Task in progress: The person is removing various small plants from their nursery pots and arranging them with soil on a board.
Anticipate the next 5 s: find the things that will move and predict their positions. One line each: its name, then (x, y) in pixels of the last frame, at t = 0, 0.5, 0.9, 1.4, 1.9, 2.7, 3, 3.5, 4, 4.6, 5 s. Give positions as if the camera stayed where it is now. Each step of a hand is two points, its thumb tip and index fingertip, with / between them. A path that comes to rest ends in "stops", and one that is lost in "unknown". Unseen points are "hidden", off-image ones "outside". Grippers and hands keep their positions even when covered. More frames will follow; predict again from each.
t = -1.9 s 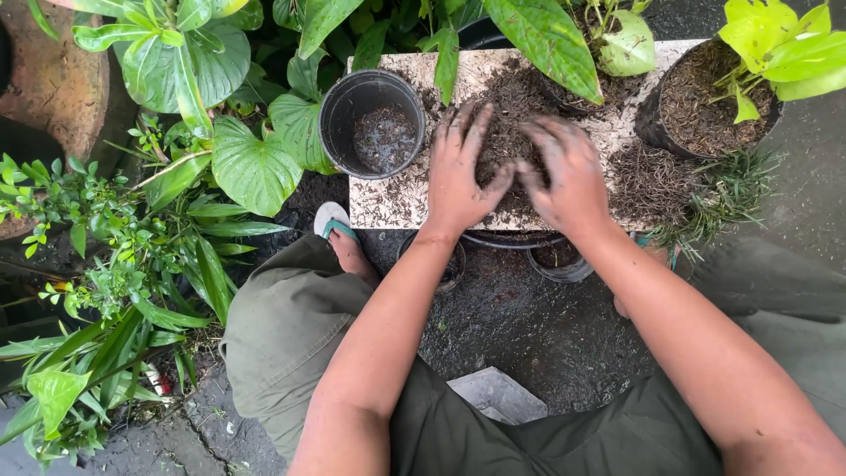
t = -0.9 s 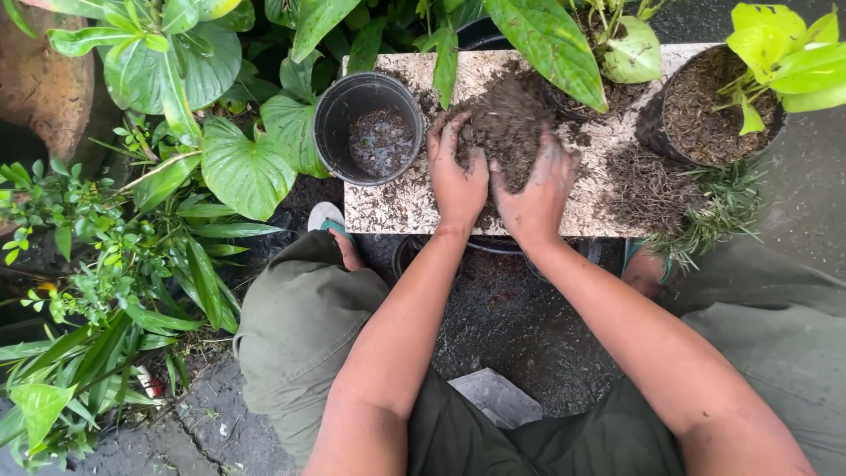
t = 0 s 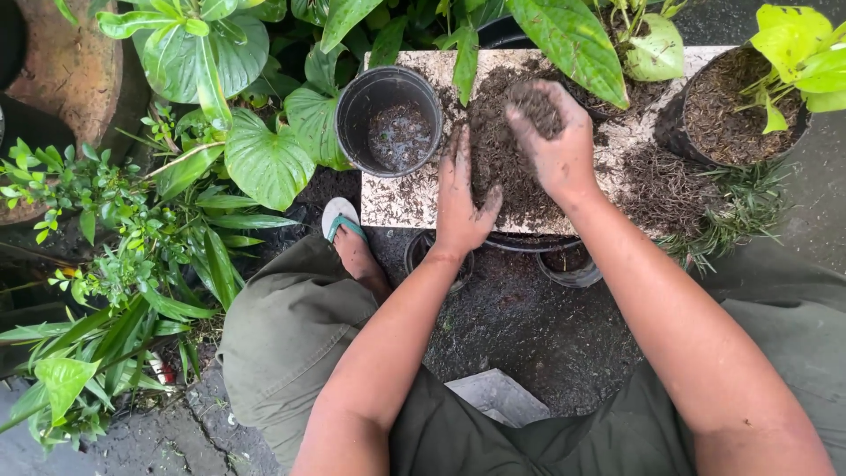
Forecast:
pile of potting soil: (516, 139) (512, 137) (522, 135) (517, 133) (526, 133) (536, 131) (518, 137) (492, 133) (500, 125) (490, 136) (492, 145)
left hand: (499, 187)/(465, 133) (543, 206)/(478, 118) (498, 186)/(493, 121) (495, 147)/(490, 119) (511, 127)/(506, 85) (525, 158)/(525, 113) (484, 128)/(483, 107) (496, 197)/(458, 188) (468, 177)/(455, 171) (478, 197)/(475, 193) (487, 197)/(445, 178)
right hand: (505, 109)/(513, 90) (525, 121)/(528, 127) (551, 148)/(560, 136) (537, 140)/(544, 122) (533, 115)/(542, 98) (545, 191)/(547, 151) (538, 159)/(553, 164) (522, 146)/(530, 119) (478, 205)/(487, 141) (505, 126)/(513, 103) (468, 109)/(486, 72)

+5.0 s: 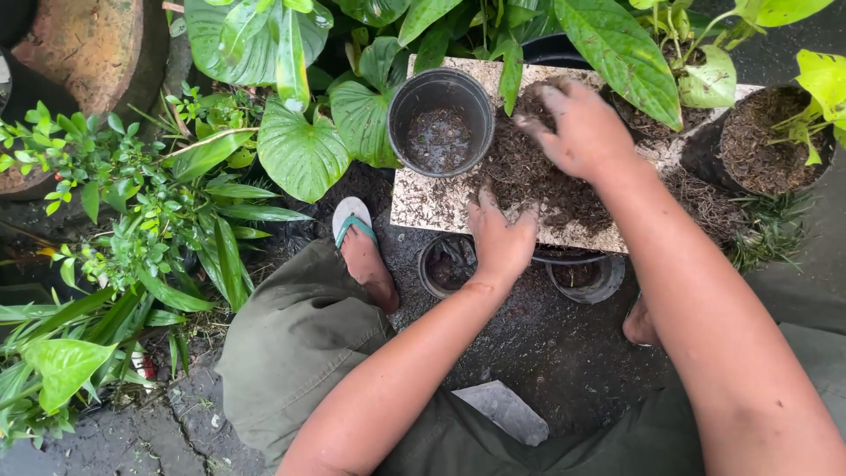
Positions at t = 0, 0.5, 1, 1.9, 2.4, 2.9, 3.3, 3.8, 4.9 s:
pile of potting soil: (539, 159) (535, 145) (557, 141) (565, 152) (566, 158) (600, 166) (578, 138) (443, 111) (560, 127)
left hand: (532, 210)/(486, 186) (550, 234)/(501, 173) (554, 191)/(536, 139) (532, 162)/(550, 142) (564, 149)/(555, 147) (602, 142)/(592, 129) (564, 117)/(559, 103) (378, 105)/(416, 74) (419, 120)/(422, 106)
right hand: (522, 120)/(541, 85) (546, 144)/(550, 120) (577, 176)/(597, 153) (604, 181)/(599, 154) (601, 177)/(596, 157) (639, 164)/(641, 150) (629, 120)/(626, 104) (477, 74)/(500, 66) (453, 103)/(439, 90)

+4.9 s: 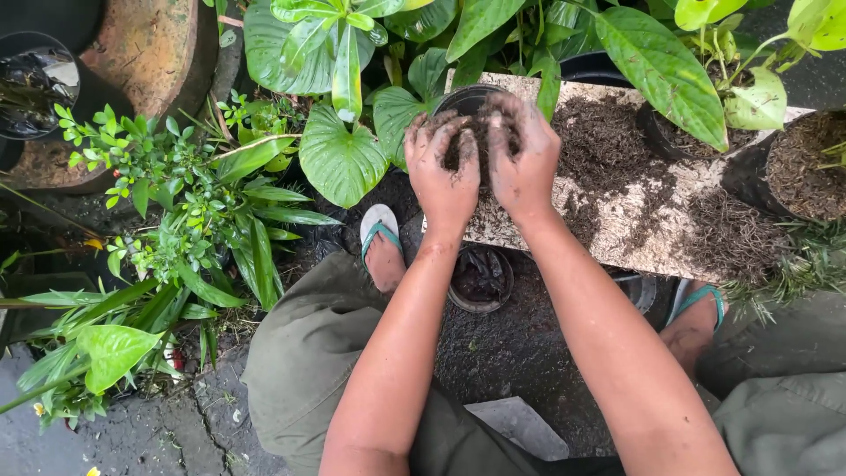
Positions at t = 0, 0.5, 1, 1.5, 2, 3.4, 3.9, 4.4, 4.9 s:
small black plastic pot: (476, 126) (502, 167) (507, 186) (506, 190) (506, 190) (506, 190) (506, 190) (508, 179) (519, 185)
pile of potting soil: (599, 145) (599, 145) (599, 145) (599, 145) (615, 140) (657, 189) (501, 163) (621, 143) (621, 143)
left hand: (466, 131)/(469, 117) (475, 151)/(475, 124) (469, 195)/(482, 165) (601, 293)/(603, 257) (622, 258)/(587, 196) (654, 174)/(664, 149) (472, 128)/(477, 113) (532, 245)/(512, 210) (491, 232)/(495, 197)
right hand: (501, 116)/(487, 102) (535, 149)/(554, 125) (580, 210)/(598, 181) (591, 197)/(595, 167) (591, 172)/(591, 155) (691, 178)/(677, 160) (539, 123)/(516, 118) (550, 219)/(543, 197) (528, 239)/(534, 195)

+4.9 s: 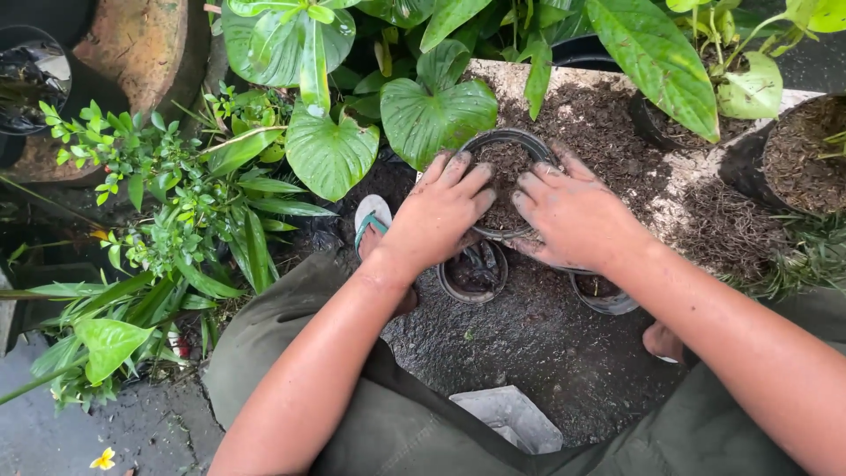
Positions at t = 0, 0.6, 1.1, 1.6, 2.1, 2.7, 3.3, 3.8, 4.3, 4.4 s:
left hand: (477, 232)/(481, 196) (465, 230)/(473, 199) (469, 247)/(483, 197) (468, 235)/(473, 198) (479, 245)/(483, 188) (470, 246)/(477, 196) (461, 248)/(468, 200) (480, 256)/(493, 195) (546, 235)/(504, 214) (542, 231)/(504, 213)
right hand: (514, 239)/(523, 194) (503, 248)/(506, 203) (504, 244)/(508, 196) (511, 247)/(512, 197) (513, 246)/(519, 207) (501, 248)/(508, 210) (482, 251)/(499, 212) (518, 251)/(514, 206) (714, 212)/(726, 195) (754, 224)/(766, 200)

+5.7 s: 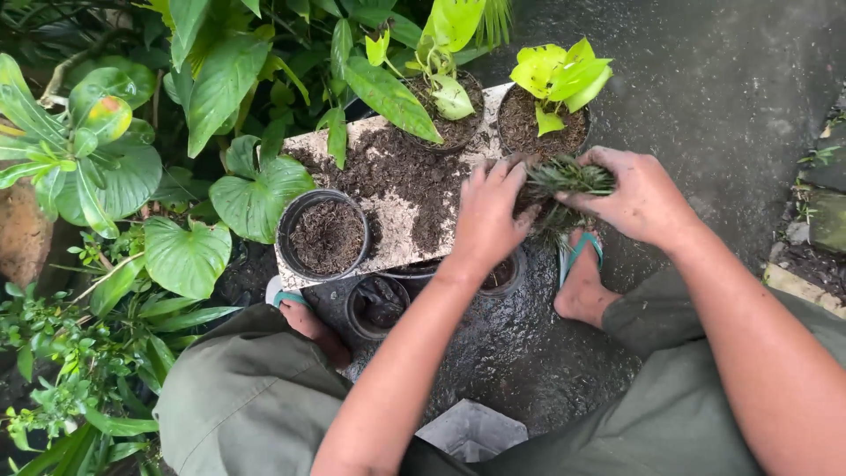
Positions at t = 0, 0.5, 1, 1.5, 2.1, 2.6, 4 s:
grass tuft with roots: (558, 185) (411, 182) (244, 212) (293, 225) (292, 224) (296, 225) (513, 176)
left hand: (529, 214)/(533, 159) (417, 201)/(413, 173) (294, 217)/(284, 201) (316, 251)/(278, 189) (302, 241)/(291, 197) (297, 239)/(283, 211) (446, 237)/(428, 186)
right hand: (572, 203)/(580, 175) (470, 154)/(447, 113) (393, 211)/(379, 165) (343, 226)/(335, 214) (345, 225)/(327, 225) (320, 273)/(346, 244) (521, 214)/(570, 192)

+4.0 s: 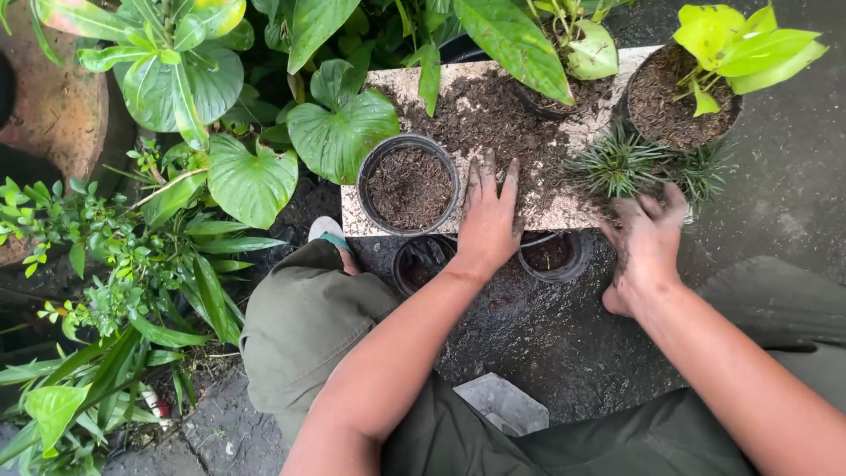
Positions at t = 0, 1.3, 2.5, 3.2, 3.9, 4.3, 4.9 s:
small black plastic pot: (408, 185) (408, 185) (408, 185) (409, 178) (416, 180) (415, 184) (428, 183)
grass tuft with roots: (617, 169) (617, 169) (617, 169) (500, 156) (568, 160) stops
left hand: (517, 220)/(512, 161) (537, 214)/(505, 140) (358, 180)/(369, 168) (407, 231)/(408, 189) (410, 221)/(410, 192) (409, 229)/(412, 206) (384, 219)/(403, 206)
right hand: (615, 211)/(670, 197) (483, 171)/(488, 140) (416, 112)/(396, 106) (536, 161)/(514, 143) (464, 196)/(463, 161) (444, 239)/(430, 197) (444, 235)/(437, 188)

